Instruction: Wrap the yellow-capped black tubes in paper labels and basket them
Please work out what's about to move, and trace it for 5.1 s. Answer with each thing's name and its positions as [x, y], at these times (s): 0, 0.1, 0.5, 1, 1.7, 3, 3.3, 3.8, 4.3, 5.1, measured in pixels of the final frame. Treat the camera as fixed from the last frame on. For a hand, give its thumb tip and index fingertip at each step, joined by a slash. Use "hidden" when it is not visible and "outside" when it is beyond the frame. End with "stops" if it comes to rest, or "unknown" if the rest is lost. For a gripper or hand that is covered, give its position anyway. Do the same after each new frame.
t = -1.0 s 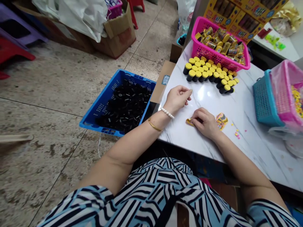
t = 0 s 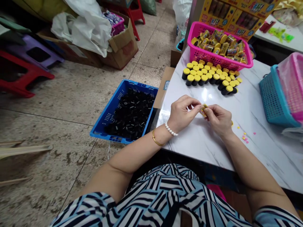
yellow printed label sleeve: [204, 111] [203, 111] [204, 113] [202, 111] [200, 105] [195, 98] [194, 98] [193, 101] [193, 102] [199, 103]
yellow-capped black tube: hidden hidden hidden hidden hidden [216, 82] [205, 95] [202, 101] [202, 102] [201, 104]
left hand: [203, 105]/[202, 107] [203, 106]/[202, 107] [202, 108]/[201, 110] [200, 107]/[198, 109] [198, 102]/[195, 103] [192, 94]/[195, 95] [192, 94]/[193, 96] [193, 94]/[192, 97] [195, 94]/[193, 98] [206, 106]/[205, 100]
right hand: [205, 109]/[203, 112] [205, 109]/[203, 111] [204, 110]/[202, 113] [201, 113]/[200, 113] [199, 107]/[199, 111] [214, 83]/[214, 79] [207, 94]/[209, 90] [202, 105]/[206, 96] [200, 108]/[207, 99] [206, 110]/[206, 103]

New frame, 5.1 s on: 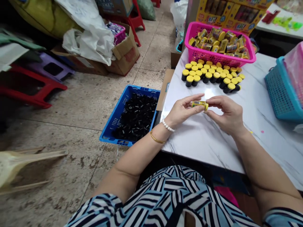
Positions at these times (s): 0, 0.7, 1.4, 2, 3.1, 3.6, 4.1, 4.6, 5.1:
yellow printed label sleeve: [198, 105] [199, 109] [201, 111] [224, 31] hidden hidden hidden hidden hidden
yellow-capped black tube: [201, 105] [201, 109] [202, 112] [226, 31] hidden hidden hidden hidden hidden
yellow printed label sleeve: hidden hidden hidden hidden hidden [216, 112] [211, 122] [210, 120] [206, 111]
yellow-capped black tube: hidden hidden hidden hidden [235, 97] [226, 104] [220, 108] stops
left hand: [205, 107]/[204, 100] [202, 105]/[199, 104] [203, 100]/[201, 111] [199, 104]/[197, 104] unknown
right hand: [206, 111]/[206, 104] [203, 109]/[202, 106] [207, 109]/[207, 108] [225, 35]/[231, 23] [235, 97]/[238, 91] [227, 105]/[224, 99] [235, 100]/[230, 99] [245, 60]/[248, 59] [250, 63]/[250, 60]

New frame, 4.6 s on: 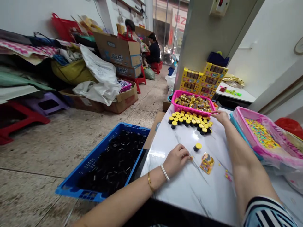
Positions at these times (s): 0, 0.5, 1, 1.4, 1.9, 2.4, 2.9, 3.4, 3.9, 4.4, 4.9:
yellow printed label sleeve: [190, 158] [186, 149] [183, 152] [174, 158] [184, 164] [183, 161] [181, 160] [184, 156] [179, 153] [180, 154] [181, 155]
yellow-capped black tube: [197, 147] [197, 147] [197, 147] [197, 147] [197, 147] [197, 147] [198, 148] [192, 163] [191, 156] [189, 154] [191, 156]
left hand: [190, 156]/[189, 157] [186, 150]/[184, 150] [186, 155]/[181, 151] [177, 156]/[173, 160] [181, 159]/[178, 158] [183, 161]/[181, 162] [181, 160]/[179, 162] [185, 158]/[183, 159] [180, 154]/[179, 155] [181, 153]/[180, 153] [180, 152]/[180, 153]
right hand: [211, 112]/[212, 112] [213, 115]/[214, 113] [183, 157]/[187, 160] [182, 162]/[181, 161] [186, 160]/[186, 166] [186, 161]/[185, 165] [195, 148]/[193, 144] [188, 158]/[185, 159] [190, 156]/[187, 151] [189, 158]/[191, 151] [190, 159]/[191, 152]

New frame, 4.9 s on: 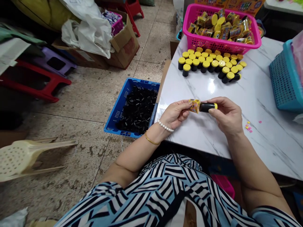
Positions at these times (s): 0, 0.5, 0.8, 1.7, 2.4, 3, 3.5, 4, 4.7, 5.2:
yellow printed label sleeve: [195, 106] [196, 107] [198, 107] [212, 93] [211, 92] [212, 91] [210, 94] [209, 94] [212, 93] [212, 97]
yellow-capped black tube: [208, 107] [205, 107] [207, 108] [215, 93] [213, 92] [214, 92] [212, 95] [211, 95] [213, 93] [213, 97]
left hand: [194, 103]/[194, 103] [195, 104]/[194, 105] [195, 105]/[193, 103] [221, 96]/[220, 91] [220, 91]/[216, 90] [218, 95]/[217, 89] [216, 100]/[218, 93] [216, 101]/[213, 92] [218, 91]/[214, 92] [219, 85]/[212, 96]
right hand: [207, 110]/[209, 103] [204, 109]/[207, 104] [206, 111]/[208, 104] [218, 101]/[219, 92] [213, 98]/[216, 93] [215, 98]/[217, 94] [220, 90]/[212, 98] [214, 99]/[215, 95] [214, 99]/[217, 89] [214, 98]/[216, 93]

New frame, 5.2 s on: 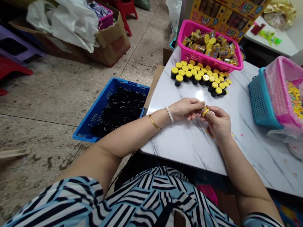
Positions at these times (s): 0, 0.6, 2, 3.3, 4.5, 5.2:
left hand: [211, 102]/[203, 111] [203, 96]/[199, 111] [205, 106]/[205, 105] [207, 100]/[202, 104] [209, 100]/[195, 98] [207, 102]/[206, 104]
right hand: [205, 113]/[206, 109] [197, 116]/[198, 108] [224, 96]/[220, 102] [214, 101]/[209, 110] [211, 103]/[207, 109] [209, 102]/[211, 94]

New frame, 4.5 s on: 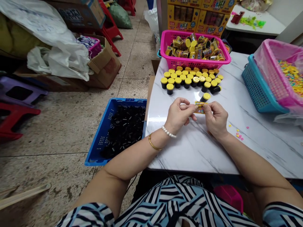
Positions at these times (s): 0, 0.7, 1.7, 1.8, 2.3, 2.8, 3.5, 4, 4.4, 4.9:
yellow printed label sleeve: [200, 107] [199, 107] [196, 109] [198, 108] [193, 106] [195, 112] [196, 116] [198, 113] [193, 110] hidden
yellow-capped black tube: [205, 98] [205, 99] [205, 110] [206, 110] [201, 108] [196, 112] [198, 116] [199, 113] [194, 110] hidden
left hand: [202, 104]/[188, 103] [200, 105]/[200, 107] [195, 104]/[195, 107] [196, 104]/[196, 106] [202, 108]/[198, 106] [205, 112]/[201, 109] [202, 104]/[197, 111] [201, 101]/[197, 113] [196, 95]/[195, 109] [199, 103]/[196, 109]
right hand: [205, 104]/[204, 111] [204, 102]/[205, 94] [201, 113]/[203, 106] [202, 113]/[201, 104] [202, 115]/[202, 101] [200, 116]/[202, 110] [199, 115]/[198, 107] [201, 114]/[203, 108] [195, 111]/[198, 106] [220, 60]/[222, 65]

